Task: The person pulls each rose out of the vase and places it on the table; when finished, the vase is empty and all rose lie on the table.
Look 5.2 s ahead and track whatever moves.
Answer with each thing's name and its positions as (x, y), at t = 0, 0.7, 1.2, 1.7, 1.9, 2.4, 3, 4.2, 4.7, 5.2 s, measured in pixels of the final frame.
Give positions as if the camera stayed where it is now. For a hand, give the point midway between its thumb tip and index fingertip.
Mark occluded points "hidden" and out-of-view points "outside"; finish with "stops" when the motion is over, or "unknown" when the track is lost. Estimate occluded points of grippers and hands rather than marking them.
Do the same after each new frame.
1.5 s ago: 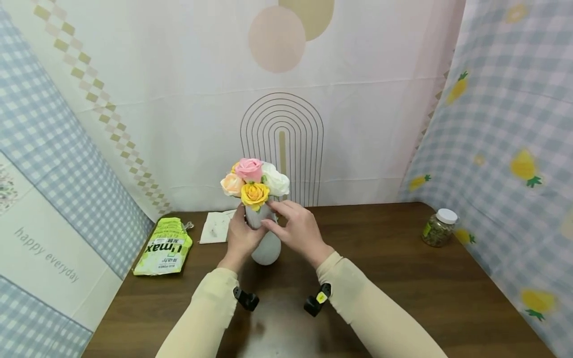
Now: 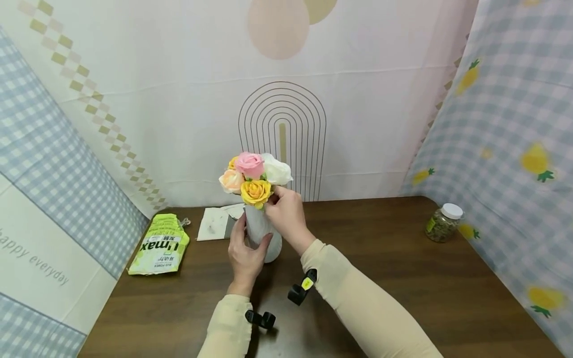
yellow rose: (256, 192) (276, 179) (288, 173) (292, 171) (299, 168) (321, 159) (348, 149) (420, 156) (410, 199) (400, 228)
right hand: (267, 200) (272, 190) (277, 178) (278, 179) (283, 176) (303, 166) (328, 156) (400, 164) (406, 210) (407, 238)

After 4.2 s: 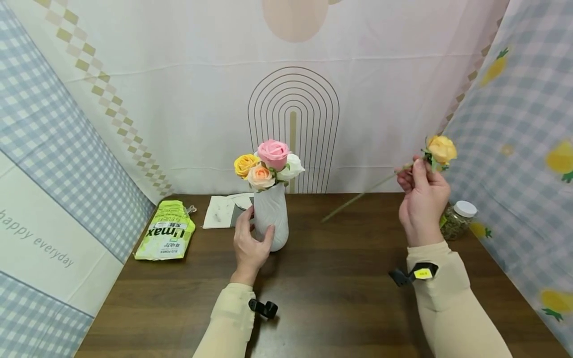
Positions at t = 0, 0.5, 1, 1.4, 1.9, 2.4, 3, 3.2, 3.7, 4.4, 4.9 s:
yellow rose: (440, 151) (423, 196) (410, 225) (412, 224) (414, 223) (417, 224) (418, 225) stops
left hand: (266, 215) (266, 215) (266, 215) (266, 216) (266, 216) (266, 217) (266, 218) (266, 217) (263, 209) (270, 197) (268, 197)
right hand: (416, 159) (417, 207) (416, 236) (420, 241) (423, 240) (422, 240) (421, 241) (422, 241) (428, 233) (334, 207) (283, 190)

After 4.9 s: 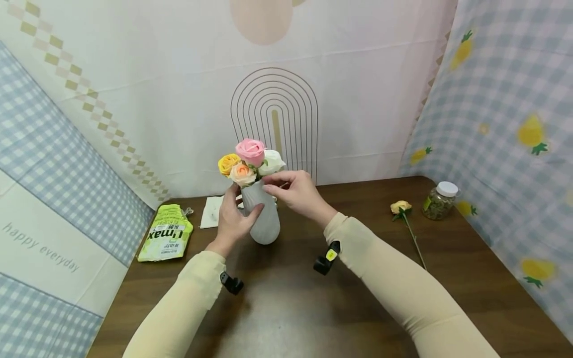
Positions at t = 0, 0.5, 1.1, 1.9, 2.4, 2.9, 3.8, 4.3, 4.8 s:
pink rose: (251, 152) (251, 154) (254, 154) (318, 130) (362, 116) (408, 107) (360, 165) (370, 196) (373, 204)
right hand: (266, 185) (259, 178) (258, 176) (291, 150) (328, 133) (375, 128) (372, 189) (379, 218) (384, 224)

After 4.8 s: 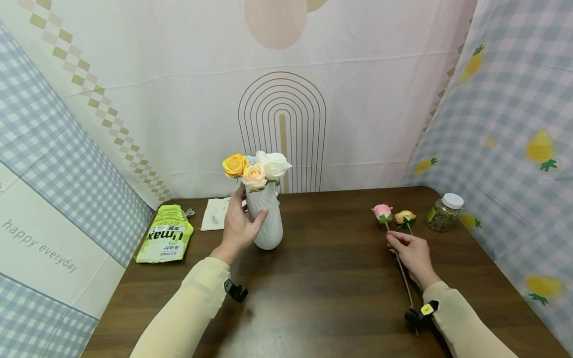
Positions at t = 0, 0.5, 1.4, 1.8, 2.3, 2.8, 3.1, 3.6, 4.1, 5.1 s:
right hand: (389, 233) (391, 236) (392, 237) (393, 236) (375, 214) (321, 202) (298, 191) (272, 182) (269, 178) (270, 177)

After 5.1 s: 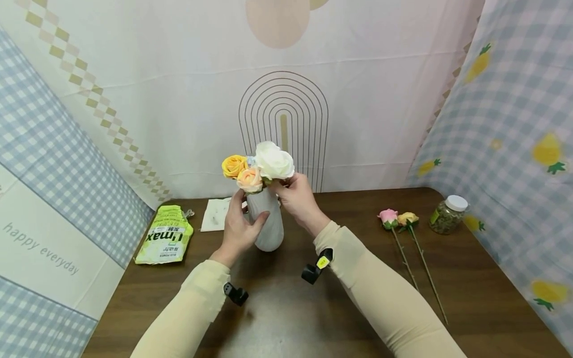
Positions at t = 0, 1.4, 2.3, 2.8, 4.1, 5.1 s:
white rose: (275, 162) (289, 159) (301, 146) (311, 142) (399, 128) (378, 187)
right hand: (271, 179) (269, 175) (276, 162) (286, 158) (363, 137) (369, 211)

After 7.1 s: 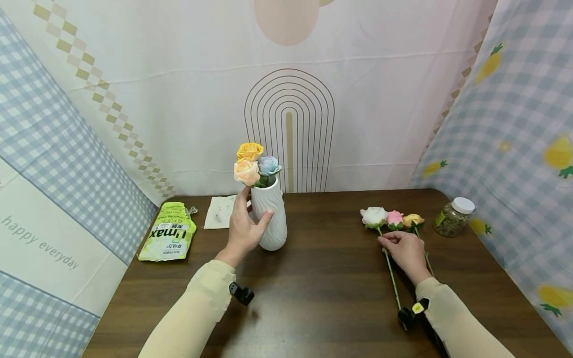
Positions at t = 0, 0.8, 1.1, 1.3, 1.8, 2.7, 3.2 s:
right hand: (382, 238) (383, 238) (383, 238) (383, 238) (373, 226) (296, 191) (274, 177)

